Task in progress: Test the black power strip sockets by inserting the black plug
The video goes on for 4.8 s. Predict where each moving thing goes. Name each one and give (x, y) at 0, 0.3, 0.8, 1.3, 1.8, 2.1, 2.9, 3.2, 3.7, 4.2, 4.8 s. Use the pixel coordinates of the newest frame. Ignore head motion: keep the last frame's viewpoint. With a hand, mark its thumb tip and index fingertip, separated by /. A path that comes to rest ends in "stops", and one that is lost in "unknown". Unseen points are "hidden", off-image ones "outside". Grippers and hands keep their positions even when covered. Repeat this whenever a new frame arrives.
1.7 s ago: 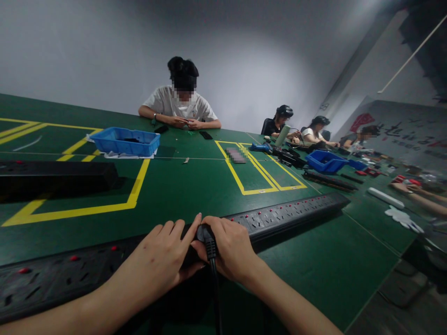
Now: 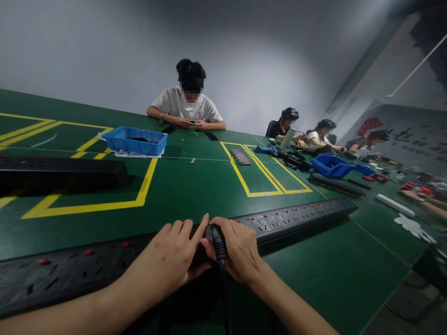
black plug with cable: (215, 236) (215, 235) (250, 217) (236, 230) stops
left hand: (205, 254)/(211, 218) (208, 255)/(211, 218) (208, 256)/(212, 218) (208, 257)/(212, 218) (208, 257)/(212, 218) (207, 257)/(212, 218) (224, 251)/(227, 218) (225, 251)/(226, 221) (224, 250)/(228, 217) stops
right hand: (207, 241)/(211, 226) (207, 238)/(212, 224) (242, 215)/(242, 209) (229, 232)/(229, 225) (229, 234)/(229, 229) (230, 235)/(229, 229) (229, 236)/(231, 222) stops

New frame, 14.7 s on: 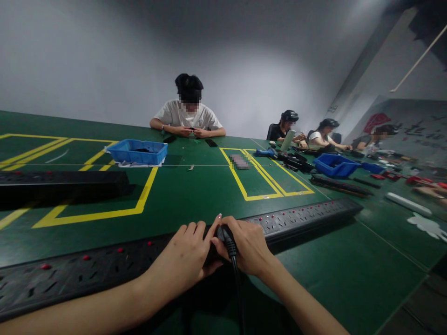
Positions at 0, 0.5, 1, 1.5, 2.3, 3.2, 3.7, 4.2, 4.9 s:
black plug with cable: (226, 235) (225, 235) (225, 235) (234, 231) (251, 224) (252, 222) (245, 227) (246, 226) (227, 230)
left hand: (218, 254)/(220, 216) (218, 254)/(221, 217) (217, 252)/(220, 217) (218, 254)/(221, 217) (219, 254)/(222, 217) (218, 257)/(222, 217) (217, 255)/(221, 215) (215, 259)/(220, 215) (193, 260)/(201, 217)
right hand: (215, 240)/(221, 226) (215, 240)/(220, 226) (215, 240)/(221, 225) (225, 231)/(229, 220) (241, 224)/(243, 215) (244, 221)/(244, 217) (237, 228)/(237, 222) (238, 226)/(239, 221) (219, 230)/(222, 222)

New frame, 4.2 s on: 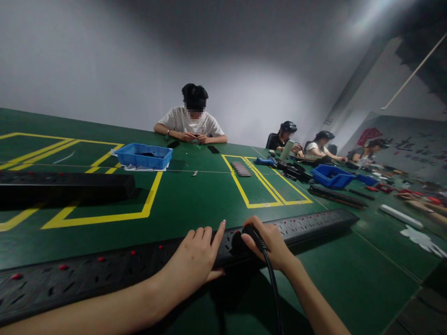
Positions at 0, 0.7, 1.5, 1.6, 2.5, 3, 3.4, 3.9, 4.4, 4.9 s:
black plug with cable: (251, 234) (234, 237) stops
left hand: (221, 266)/(226, 223) (200, 266)/(208, 224) (219, 258)/(227, 222) stops
right hand: (244, 234)/(245, 229) (226, 237)/(228, 229) (226, 238)/(225, 232) (226, 237)/(226, 233) (226, 237)/(226, 232) (226, 238)/(226, 231) stops

